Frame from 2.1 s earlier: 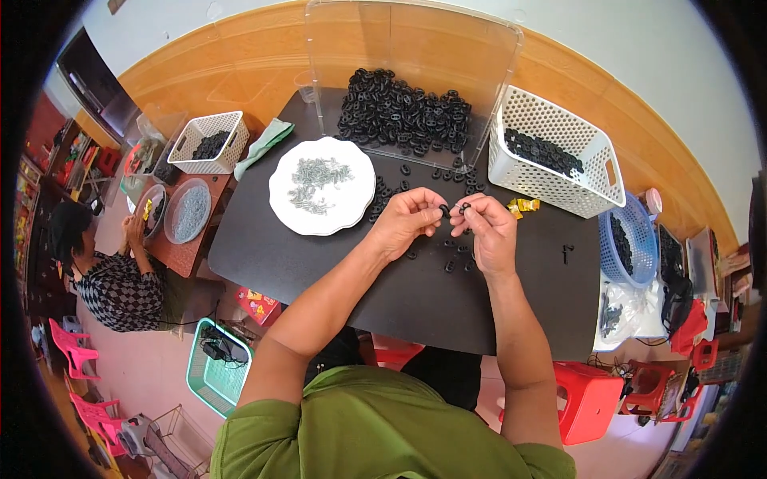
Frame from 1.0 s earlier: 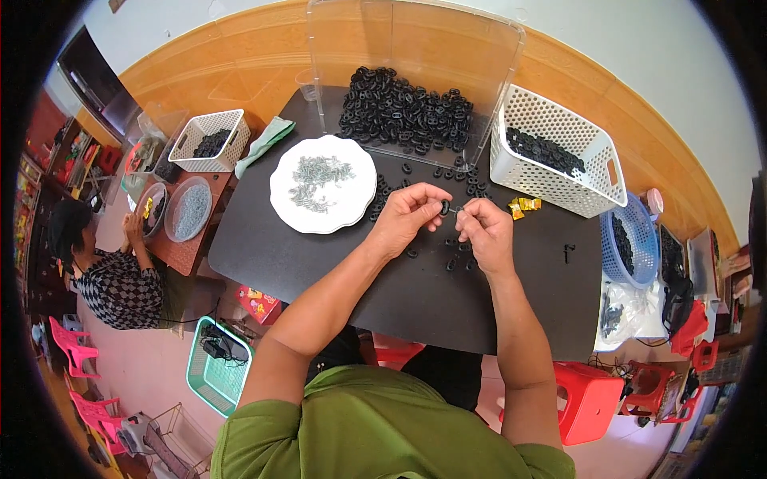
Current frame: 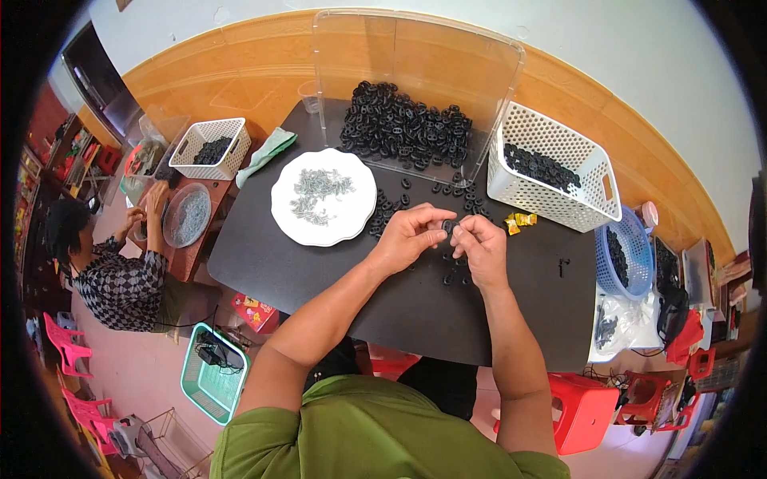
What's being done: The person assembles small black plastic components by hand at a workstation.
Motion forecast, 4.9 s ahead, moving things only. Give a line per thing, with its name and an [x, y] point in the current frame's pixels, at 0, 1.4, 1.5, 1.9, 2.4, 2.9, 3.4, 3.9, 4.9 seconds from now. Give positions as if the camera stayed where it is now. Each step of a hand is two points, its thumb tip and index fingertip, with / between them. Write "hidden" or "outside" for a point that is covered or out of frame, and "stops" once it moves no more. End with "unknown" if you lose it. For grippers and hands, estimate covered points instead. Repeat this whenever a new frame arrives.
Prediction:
left hand: [443, 232]/[454, 218] [444, 231]/[442, 202] [446, 233]/[445, 205] [447, 233]/[449, 212] [445, 224]/[445, 219] [444, 226]/[447, 223] [442, 224]/[444, 223] [444, 228]/[445, 228] [426, 197]/[424, 201]
right hand: [457, 230]/[457, 237] [446, 245]/[441, 223] [447, 246]/[442, 226] [445, 249]/[440, 228] [456, 230]/[454, 231] [454, 231]/[453, 240] [451, 229]/[449, 224] [450, 236]/[448, 217] [496, 212]/[496, 200]

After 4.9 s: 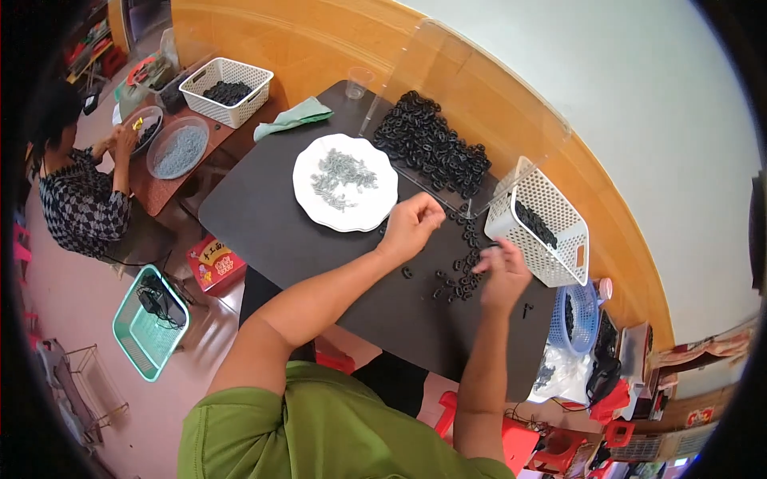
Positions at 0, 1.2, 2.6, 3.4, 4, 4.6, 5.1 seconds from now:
small black plastic insert: hidden [431, 242] [452, 237] [449, 231] [449, 232] [441, 237] [438, 239]
left hand: [438, 217]/[435, 219] [412, 183]/[409, 187] [445, 236]/[437, 238] [345, 186]/[346, 185] [351, 185]/[349, 182] [347, 180]/[346, 178] [427, 232]/[430, 235]
right hand: [493, 248]/[495, 237] [434, 248]/[435, 241] [449, 244]/[452, 230] [448, 235]/[450, 235] [446, 236]/[449, 236] [439, 239]/[441, 241] [440, 242]/[438, 239]

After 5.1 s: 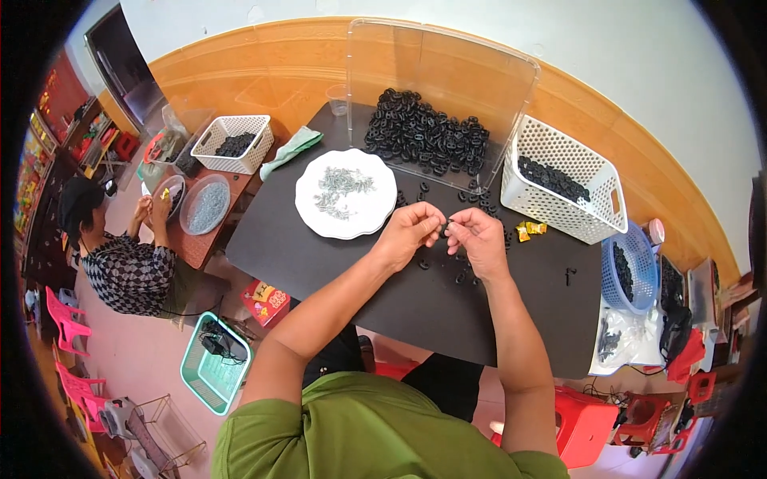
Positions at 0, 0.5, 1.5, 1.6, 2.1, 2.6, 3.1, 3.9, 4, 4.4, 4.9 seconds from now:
small black plastic insert: [449, 223] [446, 225] [445, 224] [444, 226] [457, 216] [479, 201] [486, 201] [489, 202] [489, 202] [485, 204] [477, 213]
small metal spring: [445, 223] [442, 223] [441, 223] [442, 223] [450, 216] [474, 199] [482, 197] [485, 197] [485, 198] [482, 200] [472, 211]
left hand: [436, 219]/[440, 221] [438, 221]/[440, 216] [439, 228]/[439, 221] [439, 227]/[439, 221] [439, 217]/[441, 203] [439, 235]/[438, 226] [447, 225]/[450, 217] [455, 249]/[457, 236] [457, 248]/[459, 236] [454, 228]/[455, 218] [447, 223]/[445, 213]
right hand: [451, 225]/[449, 223] [448, 228]/[446, 222] [446, 231]/[447, 226] [446, 231]/[446, 226] [459, 218]/[458, 212] [481, 205]/[480, 201] [486, 204]/[485, 202] [492, 203]/[492, 201] [492, 203]/[492, 201] [488, 206]/[488, 204] [482, 213]/[481, 211]

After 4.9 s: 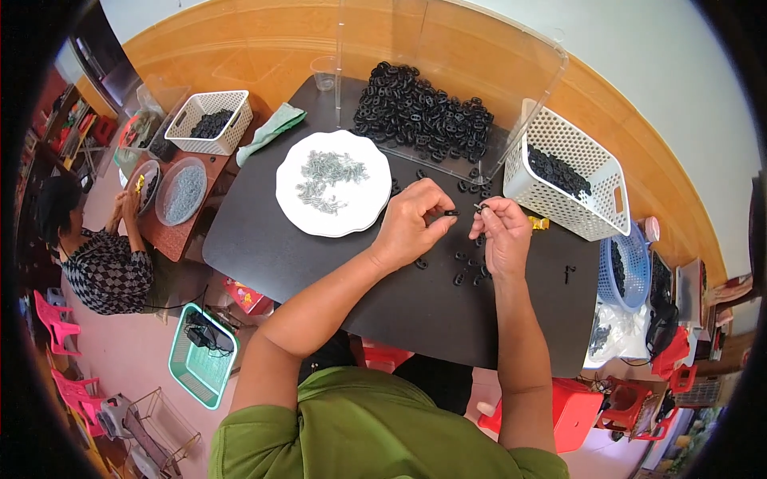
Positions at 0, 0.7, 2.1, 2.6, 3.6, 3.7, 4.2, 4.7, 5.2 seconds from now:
small black plastic insert: [481, 208] [470, 215] [460, 213] [460, 212] [459, 226] [457, 227] [462, 221] [482, 216] hidden
small metal spring: [476, 206] [464, 216] [458, 213] hidden hidden hidden hidden hidden hidden
black oval plastic shell: [451, 213] [454, 212] [455, 212] [457, 211] [457, 226] [455, 227] [459, 221] [481, 216] hidden
left hand: [449, 219]/[447, 208] [453, 219]/[457, 210] [448, 206]/[456, 206] [450, 211]/[456, 209] [452, 223]/[454, 228] [452, 223]/[453, 228] [456, 220]/[455, 227] [464, 226]/[467, 225] [480, 305]/[475, 296]
right hand: [486, 209]/[486, 206] [473, 217]/[471, 212] [465, 214]/[464, 214] [466, 214]/[466, 215] [458, 232]/[452, 215] [456, 232]/[452, 217] [460, 226]/[456, 214] [483, 222]/[480, 210] [582, 163]/[584, 150]

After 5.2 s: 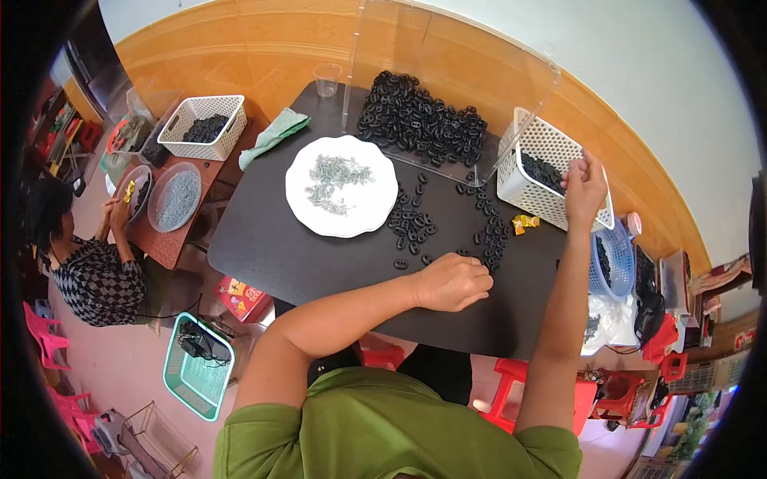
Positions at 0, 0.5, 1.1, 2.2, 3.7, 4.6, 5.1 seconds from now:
small black plastic insert: hidden hidden [445, 226] [467, 212] [453, 219] [466, 219] [465, 214]
left hand: [483, 297]/[478, 289] [491, 329]/[478, 322] [488, 311]/[480, 307] [413, 213]/[416, 209] [448, 219]/[452, 208] [390, 170]/[389, 168] [361, 187]/[361, 183]
right hand: [570, 165]/[572, 154] [439, 235]/[436, 225] [450, 230]/[451, 228] [469, 216]/[471, 214] [460, 224]/[462, 219] [466, 218]/[466, 221] [465, 216]/[465, 219]

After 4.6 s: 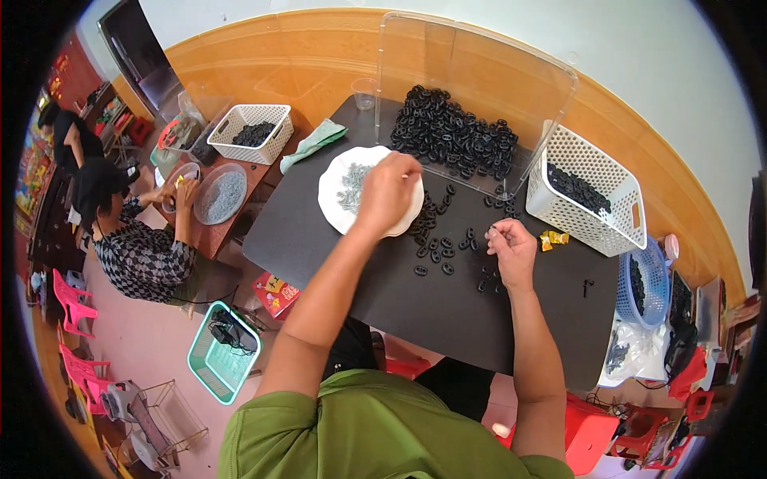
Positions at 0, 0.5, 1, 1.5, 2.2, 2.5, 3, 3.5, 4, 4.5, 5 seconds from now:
small black plastic insert: [490, 231] [490, 226] [489, 227] [488, 227] [483, 231] [477, 235] [474, 237] [493, 226] [506, 221] [505, 221] [492, 233]
small metal spring: hidden hidden hidden hidden [473, 227] [473, 233] [471, 236] [488, 223] [501, 218] [500, 217] [485, 229]
left hand: [416, 179]/[415, 177] [392, 196]/[392, 192] [388, 189]/[387, 186] [388, 199]/[390, 195] [468, 229]/[469, 228] [468, 230]/[470, 235] [467, 234]/[464, 240] [465, 218]/[470, 214] [469, 249]/[475, 240] [469, 238]/[467, 230] [473, 226]/[481, 216]
right hand: [491, 230]/[491, 233] [490, 228]/[490, 232] [488, 229]/[489, 233] [487, 230]/[488, 232] [485, 231]/[482, 234] [479, 236]/[480, 241] [474, 240]/[478, 245] [495, 227]/[495, 234] [506, 221]/[506, 228] [506, 222]/[504, 229] [491, 234]/[494, 241]

